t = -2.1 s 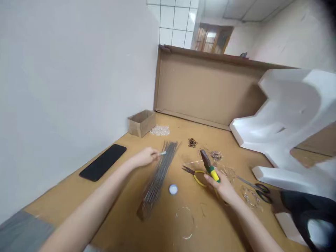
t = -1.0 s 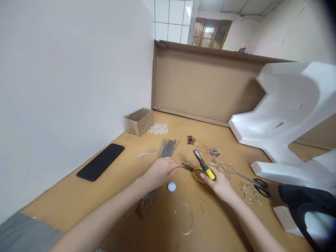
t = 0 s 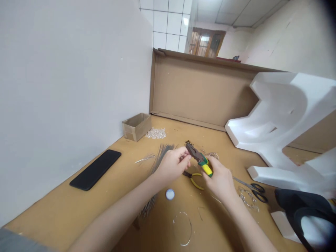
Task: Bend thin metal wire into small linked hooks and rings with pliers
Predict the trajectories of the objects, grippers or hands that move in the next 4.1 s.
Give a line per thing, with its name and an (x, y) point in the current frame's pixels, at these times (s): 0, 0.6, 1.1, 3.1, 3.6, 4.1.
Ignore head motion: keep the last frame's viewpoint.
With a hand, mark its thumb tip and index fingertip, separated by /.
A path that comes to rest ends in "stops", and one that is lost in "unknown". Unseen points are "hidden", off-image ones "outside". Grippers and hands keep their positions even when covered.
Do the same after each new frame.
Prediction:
green and yellow combination pliers: (204, 164) (202, 169) (201, 169) (203, 158) (200, 156) (200, 151)
single thin silver wire: (187, 155) (193, 157) (190, 157) (192, 143) (191, 138) (190, 133)
left hand: (190, 157)/(192, 160) (192, 158)/(193, 161) (193, 158)/(192, 160) (202, 174)/(202, 156) (194, 165)/(196, 161) unknown
right hand: (202, 169)/(202, 161) (197, 175)/(193, 172) (196, 174)/(191, 170) (191, 157)/(193, 154) (182, 158)/(190, 156) (186, 156)/(191, 155)

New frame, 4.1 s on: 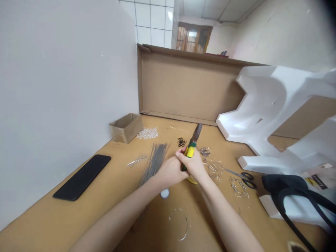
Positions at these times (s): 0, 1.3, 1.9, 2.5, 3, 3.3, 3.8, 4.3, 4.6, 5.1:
green and yellow combination pliers: (192, 147) (188, 156) (186, 154) (187, 150) (187, 153) (196, 144) (195, 151) (194, 153) (193, 159) (192, 160)
single thin silver wire: (180, 130) (175, 144) (173, 144) (171, 144) (171, 146) (171, 145) (170, 145) (164, 136) (161, 135) hidden
right hand: (178, 153)/(183, 152) (185, 167)/(179, 160) (182, 163)/(179, 156) (185, 158)/(184, 149) (181, 161)/(178, 153) (190, 149)/(191, 140) (190, 154)/(183, 148) (189, 157)/(185, 151) (191, 163)/(195, 162) (192, 166)/(194, 162)

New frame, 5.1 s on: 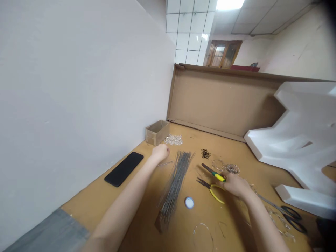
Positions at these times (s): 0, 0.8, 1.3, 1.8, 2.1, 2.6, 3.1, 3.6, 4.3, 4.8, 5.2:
green and yellow combination pliers: (217, 176) (220, 176) (220, 181) (224, 186) stops
small bunch of short cut wires: (166, 163) (169, 161) (170, 161) (172, 156) (171, 155) (167, 154) (165, 156) (167, 154) (191, 174) (209, 182) (211, 183)
left hand: (169, 152)/(169, 155) (173, 163)/(171, 160) (171, 162)/(170, 160) (172, 159)/(170, 158) (170, 159)/(170, 158) (168, 157)/(170, 157) (170, 159)/(167, 161) (176, 155)/(173, 160) (196, 170)/(191, 173) (204, 187)/(204, 188) (205, 187)/(206, 188)
right hand: (218, 182)/(220, 178) (225, 184)/(226, 181) (223, 185)/(226, 183) (179, 165)/(178, 161) (167, 160)/(167, 157) (165, 161)/(165, 160) (163, 163)/(163, 167) (171, 167)/(166, 173) (189, 182)/(186, 190) (198, 192)/(196, 195) (199, 190)/(197, 193)

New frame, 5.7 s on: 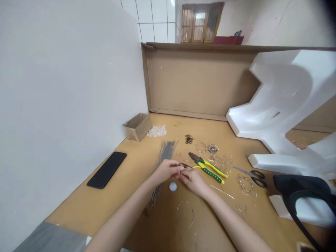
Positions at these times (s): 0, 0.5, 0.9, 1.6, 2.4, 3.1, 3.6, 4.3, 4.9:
small bunch of short cut wires: (180, 170) (175, 174) (175, 180) (174, 177) (175, 177) (175, 173) (174, 173) (175, 174) (179, 169)
left hand: (184, 168)/(182, 172) (177, 165)/(176, 168) (176, 167)/(176, 172) (176, 166)/(176, 171) (174, 165)/(180, 169) (177, 171)/(178, 179) (174, 170)/(176, 177) (176, 172)/(178, 179) (178, 169)/(178, 171)
right hand: (178, 175)/(176, 180) (176, 179)/(171, 182) (175, 185)/(171, 189) (173, 188)/(171, 194) (173, 186)/(170, 191) (180, 178)/(171, 185) (177, 185)/(173, 191) (176, 187)/(172, 190) (177, 179)/(174, 185)

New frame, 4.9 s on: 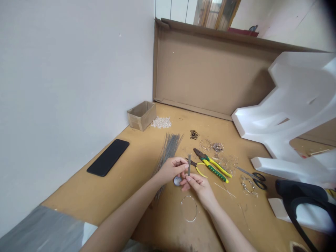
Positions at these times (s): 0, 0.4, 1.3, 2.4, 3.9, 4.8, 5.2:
right hand: (186, 177)/(182, 181) (189, 175)/(183, 177) (190, 175)/(184, 177) (193, 173)/(188, 174) (192, 175)/(188, 172) (192, 174)/(188, 183) (191, 175)/(187, 184)

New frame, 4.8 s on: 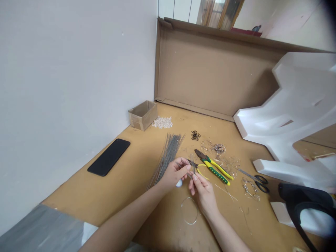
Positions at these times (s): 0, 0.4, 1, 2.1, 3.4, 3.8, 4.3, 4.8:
small bunch of short cut wires: (191, 171) (190, 172) (190, 172) (190, 173) (189, 173) (189, 174) (187, 172) (185, 173)

